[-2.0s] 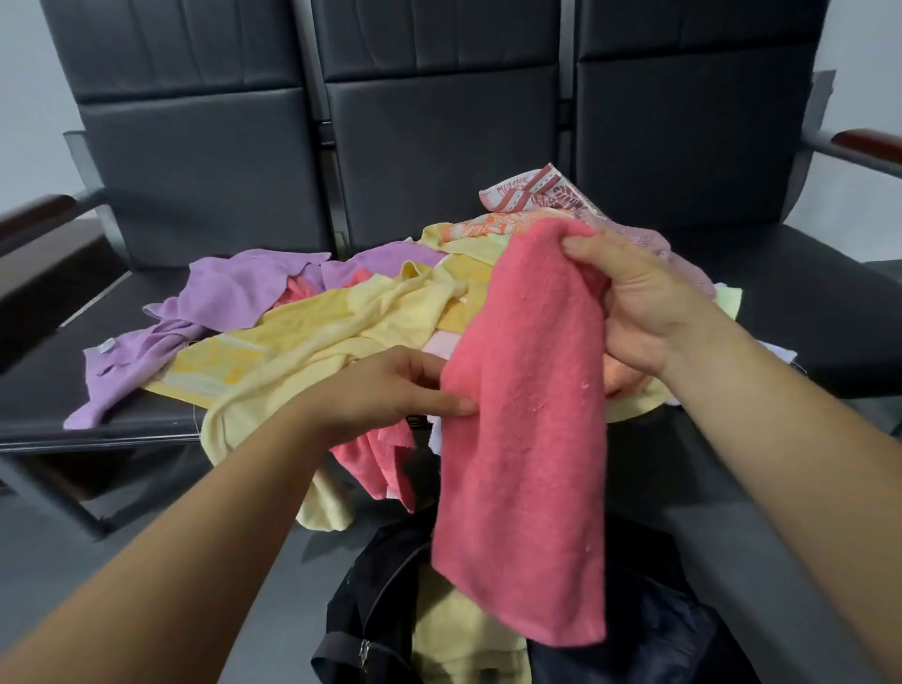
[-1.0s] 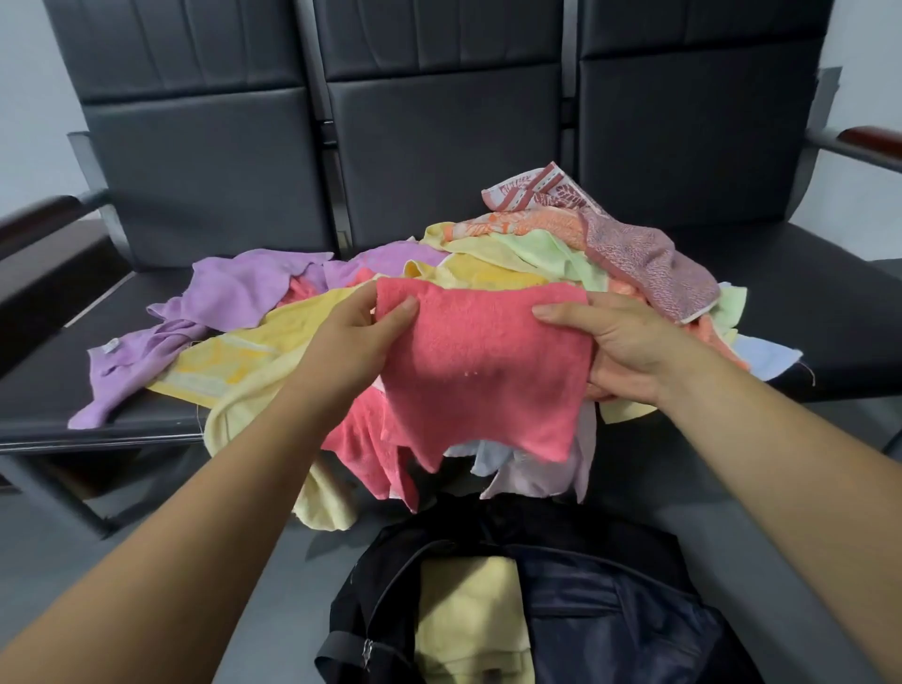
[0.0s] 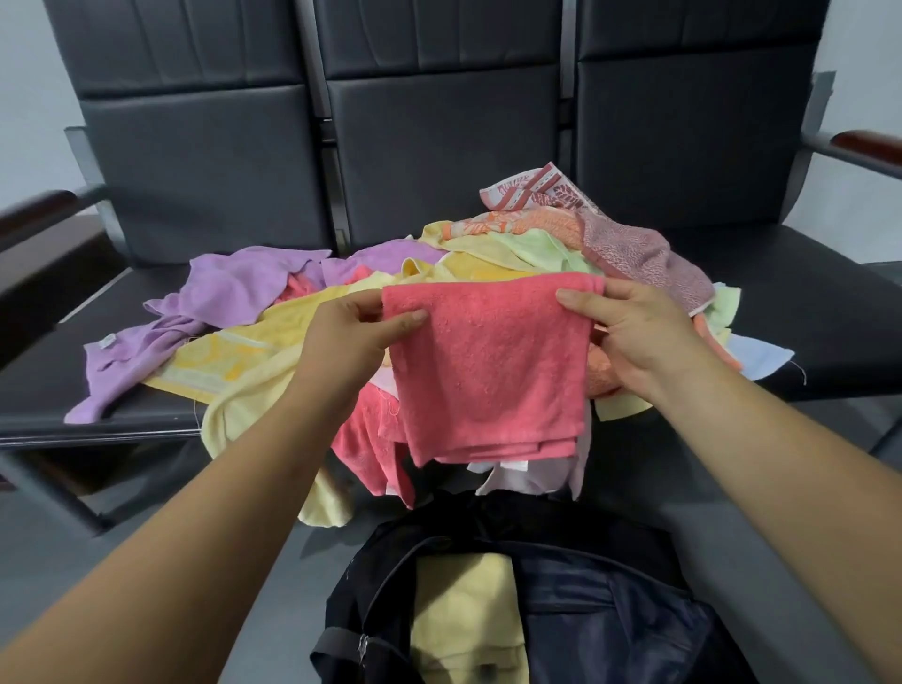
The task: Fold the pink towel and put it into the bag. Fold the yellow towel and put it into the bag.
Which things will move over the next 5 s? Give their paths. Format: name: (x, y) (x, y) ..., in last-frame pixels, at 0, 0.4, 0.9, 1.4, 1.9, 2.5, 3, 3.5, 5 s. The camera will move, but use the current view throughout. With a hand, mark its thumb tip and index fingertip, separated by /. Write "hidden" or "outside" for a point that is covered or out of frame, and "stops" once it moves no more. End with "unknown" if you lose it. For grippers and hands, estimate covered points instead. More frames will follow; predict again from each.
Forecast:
pink towel: (490, 369) (551, 345) (594, 539) (575, 626) (560, 593) stops
pale yellow towel: (268, 388) (268, 388) (268, 388) (268, 388) (268, 388) (268, 388) (370, 331) (344, 304) (478, 429)
left hand: (425, 314)/(423, 298) (478, 297)/(475, 264) (535, 507)/(529, 463) (528, 608)/(522, 571) (504, 573)/(506, 567) (409, 337)/(419, 333) (362, 331)/(357, 338) (319, 221)/(324, 233) (497, 299)/(477, 302)
right hand: (555, 302)/(556, 289) (617, 283)/(619, 264) (619, 505)/(621, 476) (595, 616)/(608, 591) (590, 564)/(602, 580) (510, 330)/(513, 337) (433, 321)/(429, 297) (460, 197)/(455, 200) (504, 253)/(511, 261)

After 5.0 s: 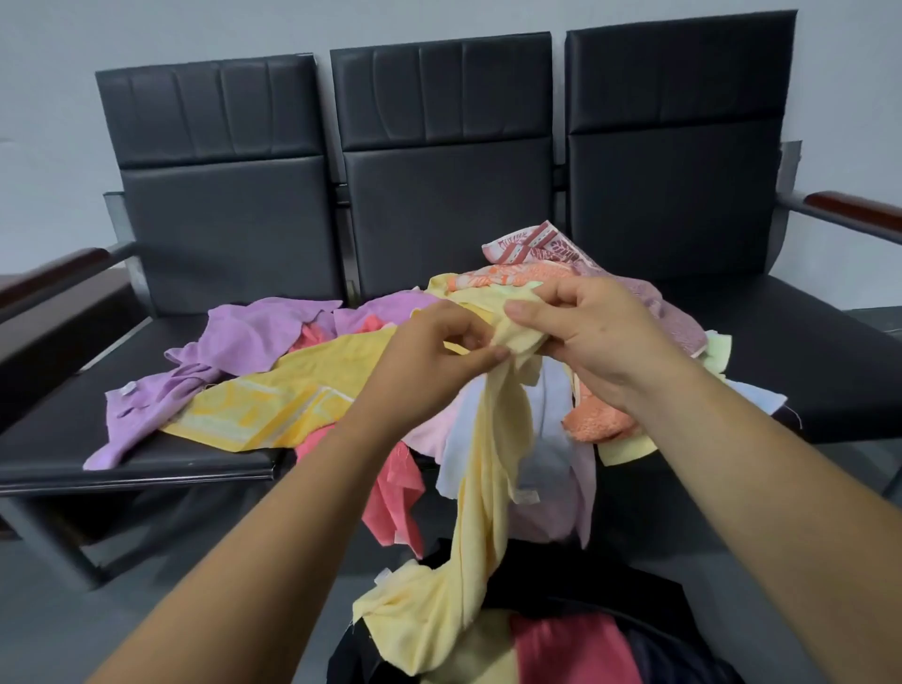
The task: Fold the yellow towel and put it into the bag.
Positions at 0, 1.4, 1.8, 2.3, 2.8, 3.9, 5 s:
pale yellow towel: (486, 472) (467, 503) (459, 519) (478, 489) (450, 428) (477, 450) (481, 428)
left hand: (502, 350)/(484, 353) (442, 395)/(453, 371) (464, 376)/(447, 386) (423, 408)/(416, 405) (399, 265)/(377, 268) (433, 157)/(437, 172) (412, 310)/(437, 303)
right hand: (507, 309)/(513, 316) (554, 351)/(552, 343) (446, 430)/(481, 430) (524, 367)/(539, 383) (537, 259)/(545, 276) (482, 191)/(489, 183) (512, 398)/(491, 413)

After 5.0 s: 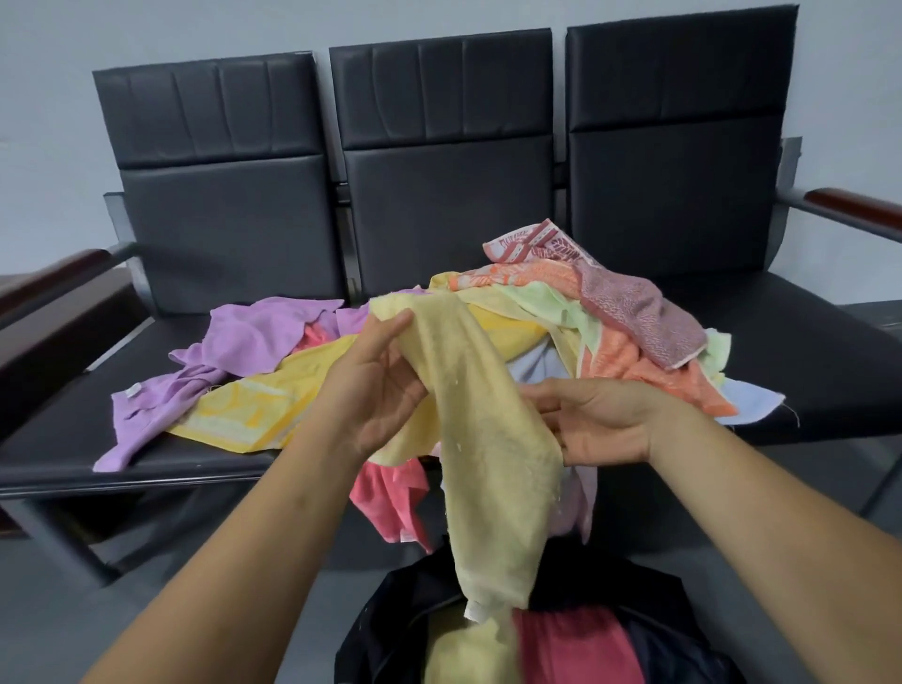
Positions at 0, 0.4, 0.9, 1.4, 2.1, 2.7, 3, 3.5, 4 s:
pale yellow towel: (486, 430) (500, 461) (527, 423) (495, 421) (512, 418) (513, 437) (500, 426) (508, 479) (515, 414)
left hand: (419, 317)/(443, 309) (426, 383)/(425, 351) (451, 395)/(447, 396) (433, 325)/(446, 301) (425, 332)/(426, 311) (429, 340)/(411, 315) (421, 334)/(415, 335) (493, 360)/(475, 357) (477, 344)/(488, 335)
right hand: (518, 403)/(496, 417) (538, 331)/(510, 325) (572, 299)/(555, 291) (581, 290)/(554, 292) (581, 305)/(558, 297) (572, 314)/(552, 309) (571, 316)/(572, 310) (495, 386)/(503, 318) (608, 318)/(527, 359)

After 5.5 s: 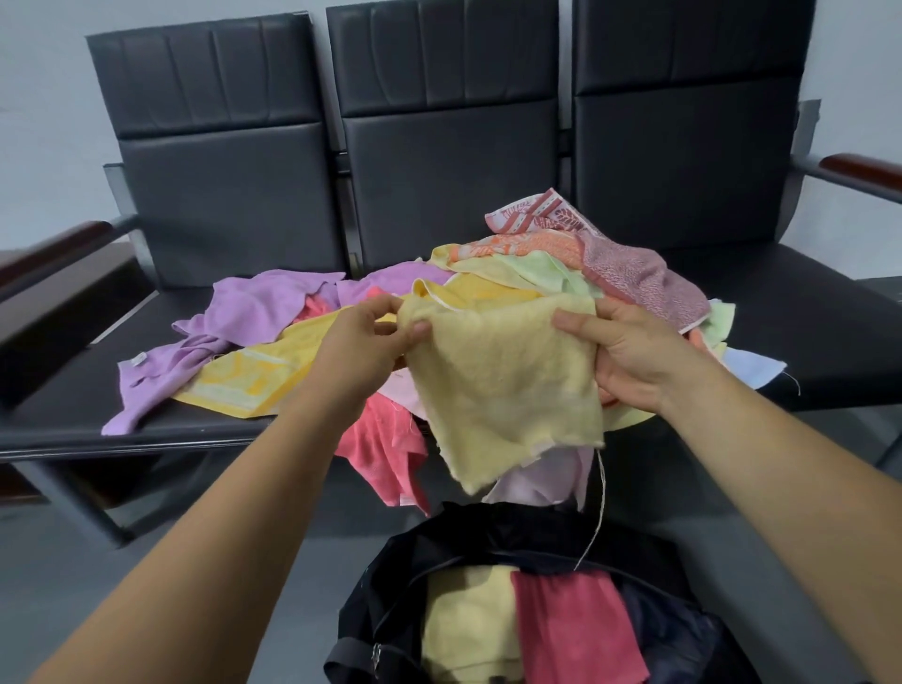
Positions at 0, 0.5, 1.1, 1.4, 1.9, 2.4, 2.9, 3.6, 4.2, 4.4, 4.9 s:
pale yellow towel: (505, 384) (500, 403) (493, 412) (484, 515) (475, 611) (467, 619) (439, 586) stops
bright yellow towel with white trim: (289, 355) (289, 355) (289, 355) (289, 355) (289, 355) (289, 355) (289, 355) (430, 280) (446, 238) (415, 232) (266, 140)
left hand: (424, 326)/(420, 325) (425, 347)/(424, 313) (414, 336)/(414, 339) (434, 460)/(430, 461) (438, 569)/(430, 568) (430, 600)/(406, 590) (431, 498)/(427, 507) (422, 310)/(419, 284) (443, 265)/(439, 268) (433, 219)/(430, 221) (394, 39)/(383, 61)
right hand: (556, 319)/(541, 309) (546, 341)/(541, 332) (527, 353)/(532, 336) (514, 496)/(518, 468) (503, 613)/(511, 584) (496, 637)/(516, 627) (485, 502)/(495, 504) (518, 300)/(535, 276) (542, 260)/(543, 271) (494, 232)/(508, 222) (489, 148)/(505, 167)

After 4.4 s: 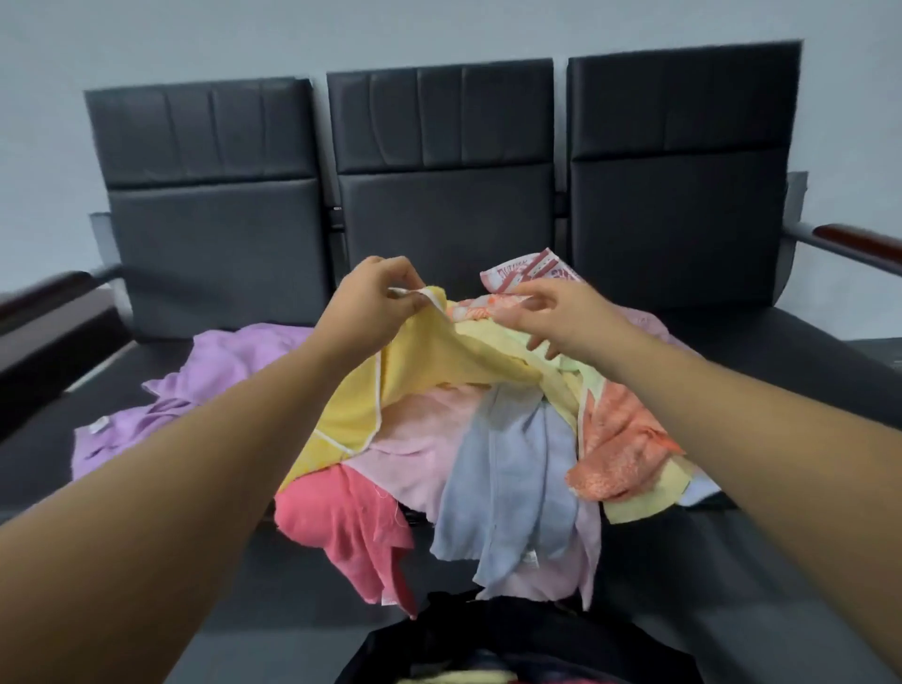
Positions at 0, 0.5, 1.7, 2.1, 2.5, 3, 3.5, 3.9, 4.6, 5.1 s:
bright yellow towel with white trim: (402, 364) hidden hidden hidden hidden hidden hidden (452, 659) hidden hidden
left hand: (427, 295)/(423, 299) (386, 130)/(373, 153) (374, 230)/(376, 277) (255, 292)/(240, 316) (321, 287)/(330, 277) (429, 249)/(418, 286) (375, 356)/(379, 364) (333, 202)/(354, 203) (422, 435)/(427, 441) (409, 366)/(441, 350)
right hand: (493, 312)/(507, 299) (491, 242)/(509, 265) (476, 363)/(484, 365) (598, 362)/(611, 363) (569, 246)/(575, 251) (432, 313)/(426, 309) (548, 229)/(585, 227) (558, 190)/(536, 178) (555, 183)/(540, 190) (547, 357)/(518, 389)

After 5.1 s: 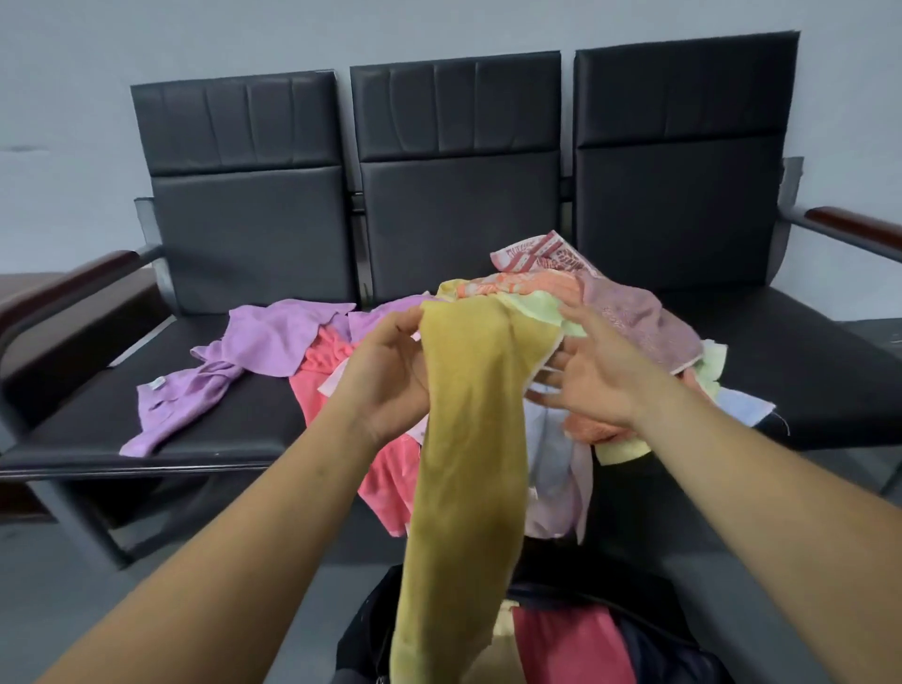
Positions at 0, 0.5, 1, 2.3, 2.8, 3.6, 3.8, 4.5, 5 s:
bright yellow towel with white trim: (472, 465) (449, 455) (481, 464) (472, 443) (476, 419) (473, 428) (474, 416) (473, 428) (475, 397)
left hand: (435, 313)/(459, 302) (430, 367)/(440, 334) (453, 429)/(460, 427) (407, 367)/(421, 345) (407, 356)/(414, 334) (412, 336)/(403, 350) (417, 336)/(412, 350) (410, 336)/(398, 344) (410, 327)/(404, 310)
right hand: (544, 311)/(520, 340) (477, 408)/(475, 397) (517, 325)/(511, 324) (525, 358)/(517, 354) (535, 329)/(529, 327) (545, 318)/(541, 313) (549, 317)/(544, 316) (541, 326)/(540, 321) (531, 316)/(531, 276)

